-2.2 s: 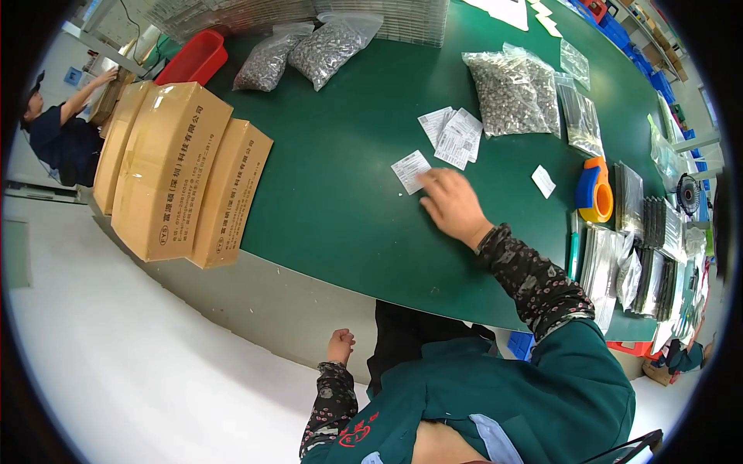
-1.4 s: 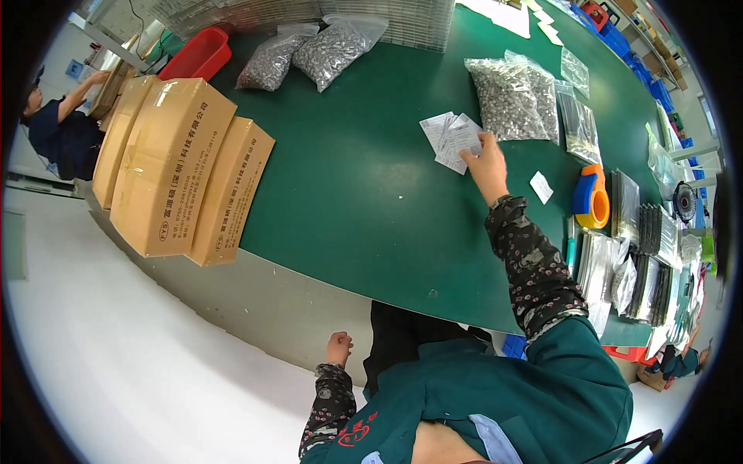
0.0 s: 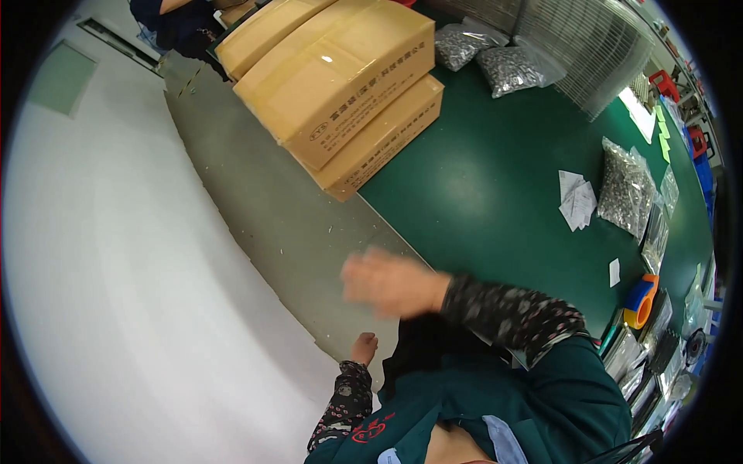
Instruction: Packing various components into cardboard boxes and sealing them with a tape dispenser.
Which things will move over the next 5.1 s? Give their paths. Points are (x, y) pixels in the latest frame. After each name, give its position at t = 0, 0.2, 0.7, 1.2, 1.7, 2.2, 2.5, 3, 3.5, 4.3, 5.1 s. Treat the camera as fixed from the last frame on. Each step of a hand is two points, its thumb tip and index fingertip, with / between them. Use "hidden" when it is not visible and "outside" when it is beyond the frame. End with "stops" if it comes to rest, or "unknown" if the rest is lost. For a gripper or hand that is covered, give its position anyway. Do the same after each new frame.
left hand: (378, 339)/(374, 336) (373, 342)/(370, 339) (375, 328)/(373, 324) (374, 328)/(371, 325) (376, 329)/(374, 327) (376, 342)/(373, 338) (381, 342)/(377, 337) (378, 352)/(376, 349) (385, 314)/(385, 309) (412, 346)/(413, 310) (439, 388)/(449, 372)
right hand: (387, 276)/(370, 246) (455, 143)/(471, 124) (485, 183)/(496, 158) (463, 152)/(477, 128) (438, 176)/(440, 153) (437, 224)/(431, 199) (376, 335)/(360, 314) (422, 386)/(410, 367) (461, 370)/(470, 342) (556, 369)/(527, 350) (552, 455)/(523, 442)

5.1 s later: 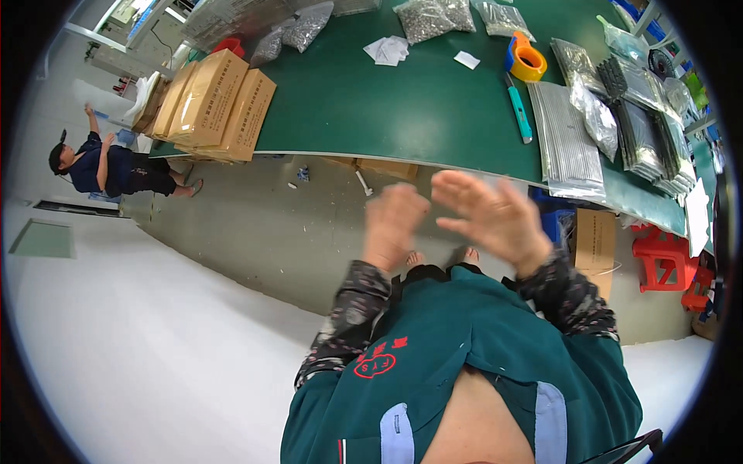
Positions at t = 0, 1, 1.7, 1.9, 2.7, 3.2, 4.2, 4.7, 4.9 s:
left hand: (394, 244)/(389, 224) (366, 306)/(357, 288) (464, 264)/(452, 268) (457, 258)/(451, 252) (472, 156)/(475, 151) unknown
right hand: (504, 177)/(444, 187) (567, 289)/(571, 279) (508, 262)/(517, 262) (515, 258)/(516, 256) (585, 214)/(587, 208) outside/(649, 434) (554, 299)/(552, 301) (584, 258)/(582, 260) (579, 268)/(576, 269)

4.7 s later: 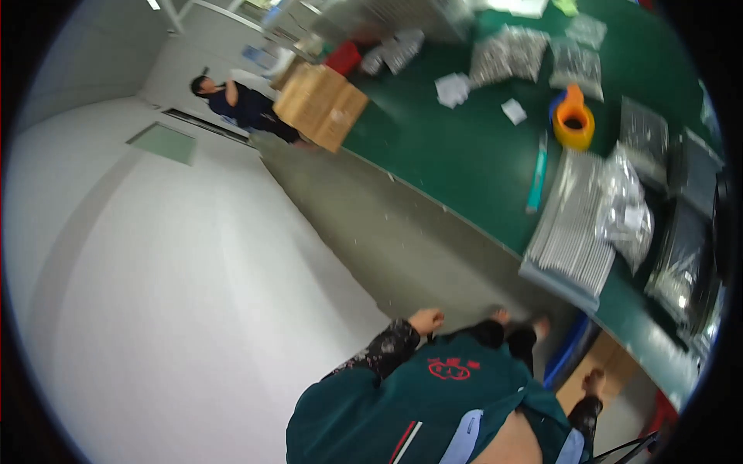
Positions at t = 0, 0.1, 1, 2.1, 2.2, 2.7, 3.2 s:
flattened brown cardboard box: (600, 367) (600, 367) (600, 367) (592, 388) (594, 390) (610, 384) (625, 441)
left hand: (441, 324)/(440, 318) (446, 324)/(445, 318) (437, 320)/(435, 318) (455, 312)/(452, 309) (450, 315)/(448, 310) (456, 309)/(456, 305) (503, 321)/(504, 315)
right hand: (594, 370)/(591, 371) (580, 376)/(577, 375) (547, 405)/(545, 417) (543, 396)/(541, 398) (547, 392)/(545, 390) (554, 389)/(548, 389) outside/(561, 463)

